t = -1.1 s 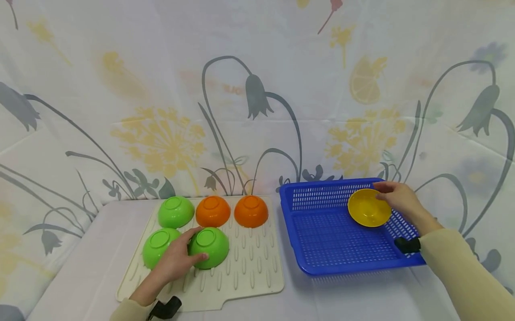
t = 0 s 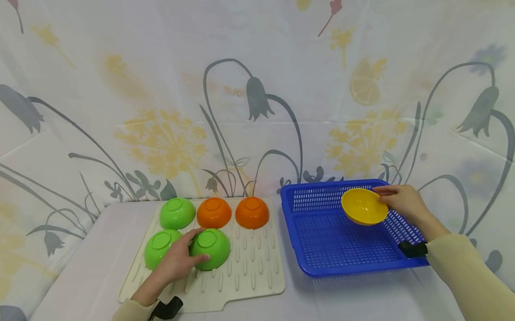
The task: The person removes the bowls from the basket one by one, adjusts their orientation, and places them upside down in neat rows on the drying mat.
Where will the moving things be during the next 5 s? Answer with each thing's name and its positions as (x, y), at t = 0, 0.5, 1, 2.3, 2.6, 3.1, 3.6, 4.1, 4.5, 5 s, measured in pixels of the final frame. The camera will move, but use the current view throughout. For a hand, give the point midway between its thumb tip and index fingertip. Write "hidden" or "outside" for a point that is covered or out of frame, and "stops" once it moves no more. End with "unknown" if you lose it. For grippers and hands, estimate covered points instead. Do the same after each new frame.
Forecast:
yellow plastic bowl: (365, 207) (350, 205) (344, 213) (292, 246) (283, 252) (272, 252) (271, 253) (268, 248) (257, 244) (257, 249)
left hand: (210, 242) (210, 241) (210, 240) (259, 249) (267, 251) (263, 246) (260, 248) (254, 247) (248, 247) (251, 257)
right hand: (376, 194) (361, 192) (353, 198) (306, 228) (298, 233) (292, 235) (290, 236) (288, 237) (279, 239) (270, 236)

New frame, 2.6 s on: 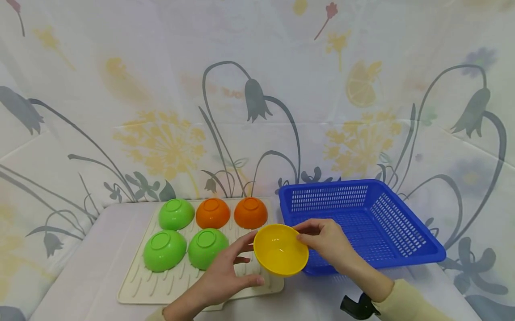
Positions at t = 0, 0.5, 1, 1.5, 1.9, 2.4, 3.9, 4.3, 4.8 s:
yellow plastic bowl: (281, 250) (271, 250) (270, 251) (266, 246) (256, 242) (256, 247) (248, 249) (253, 248) (255, 249)
left hand: (266, 250) (261, 246) (258, 247) (253, 246) (247, 246) (250, 256) (246, 247) (252, 246) (252, 244)
right hand: (296, 232) (290, 234) (288, 235) (286, 236) (277, 238) (269, 236) (263, 245) stops

